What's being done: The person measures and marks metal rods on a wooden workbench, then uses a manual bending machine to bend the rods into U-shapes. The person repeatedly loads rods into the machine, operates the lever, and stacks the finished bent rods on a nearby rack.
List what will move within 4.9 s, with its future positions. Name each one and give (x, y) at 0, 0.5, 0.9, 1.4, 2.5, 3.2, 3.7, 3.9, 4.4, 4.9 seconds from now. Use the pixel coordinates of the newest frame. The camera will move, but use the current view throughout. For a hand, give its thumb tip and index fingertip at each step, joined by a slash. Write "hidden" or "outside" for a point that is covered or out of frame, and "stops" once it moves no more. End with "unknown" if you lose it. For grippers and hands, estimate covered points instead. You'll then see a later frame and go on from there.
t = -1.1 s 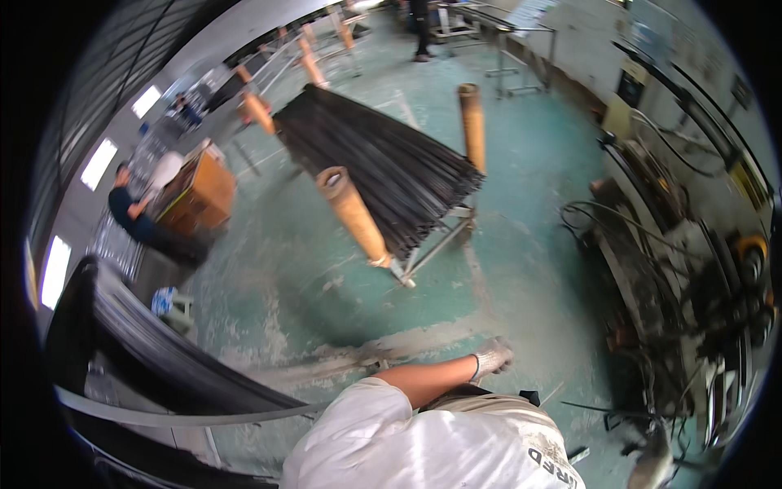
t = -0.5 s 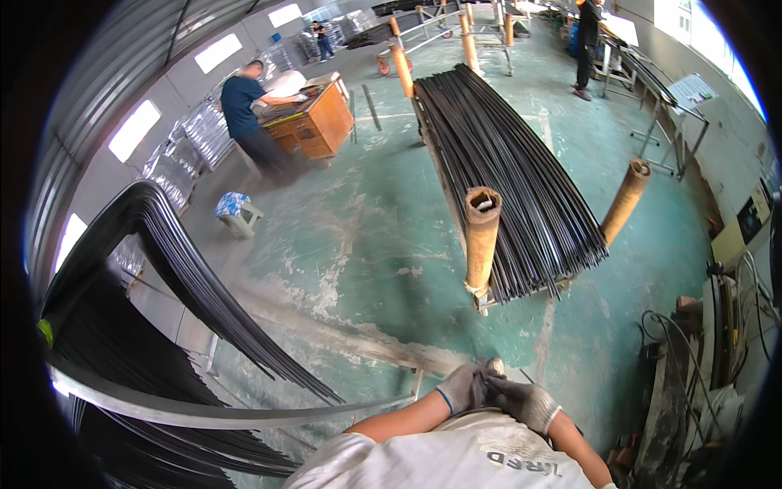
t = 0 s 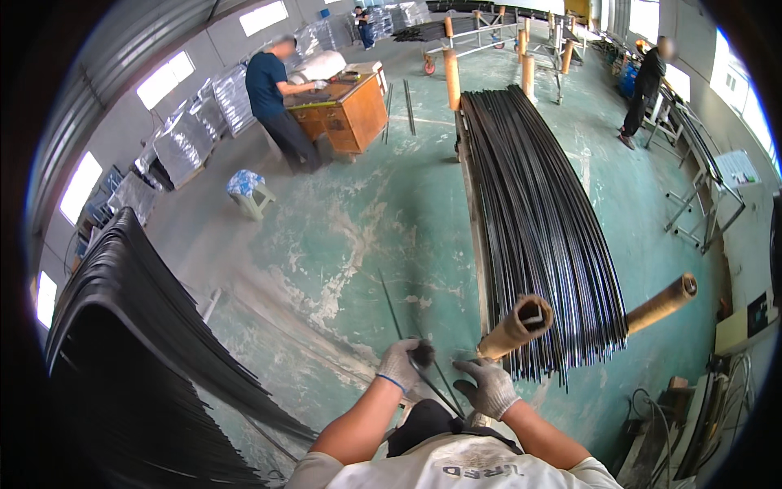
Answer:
thin black bent metal rod: (434, 388) (379, 286) (356, 246) (351, 197) (330, 155) (320, 148) (307, 150) (291, 156) (252, 170) (219, 188)
left hand: (415, 340)/(418, 337) (359, 255)/(360, 252) (336, 228)/(335, 226) (333, 190)/(334, 188) (311, 156)/(313, 152) (302, 152)/(304, 149) (289, 158)/(289, 155) (276, 165)/(276, 162) (232, 178)/(233, 175) (196, 196)/(196, 192)
right hand: (459, 382)/(458, 363) (465, 304)/(471, 300) (459, 269)/(465, 271) (462, 229)/(465, 230) (410, 148)/(409, 151) (379, 134)/(380, 138) (341, 132)/(344, 134) (320, 138)/(323, 140) (271, 157)/(273, 160) (260, 123)/(265, 121)

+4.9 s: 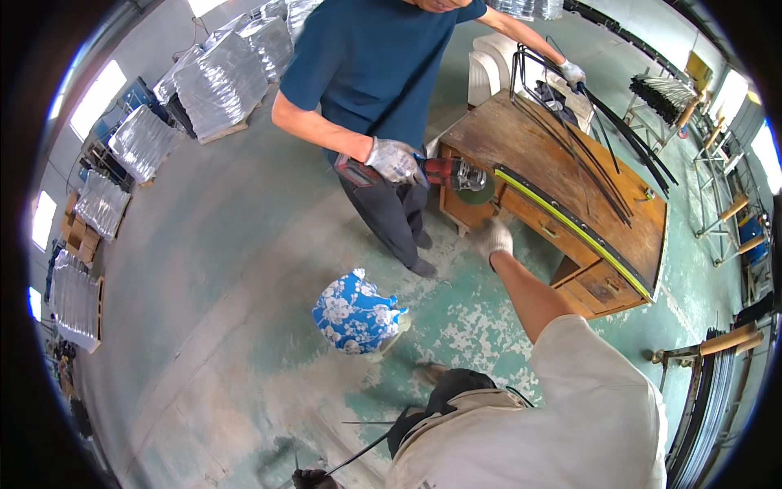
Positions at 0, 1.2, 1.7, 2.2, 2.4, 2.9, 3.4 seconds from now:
thin black bent metal rod: (359, 454) (209, 327) (221, 297) (233, 302) (217, 302) (216, 310) (204, 299)
left hand: (295, 473)/(297, 473) (166, 321)/(163, 327) (195, 281)/(199, 282) (202, 280)/(202, 280) (191, 279)/(191, 277) (183, 286)/(182, 287) (183, 276)/(182, 277)
right hand: (472, 232)/(482, 223) (365, 202)/(382, 185) (309, 329)/(323, 325) (316, 319)/(340, 317) (378, 291)/(410, 279) (370, 302)/(395, 298) (245, 312)/(252, 307)

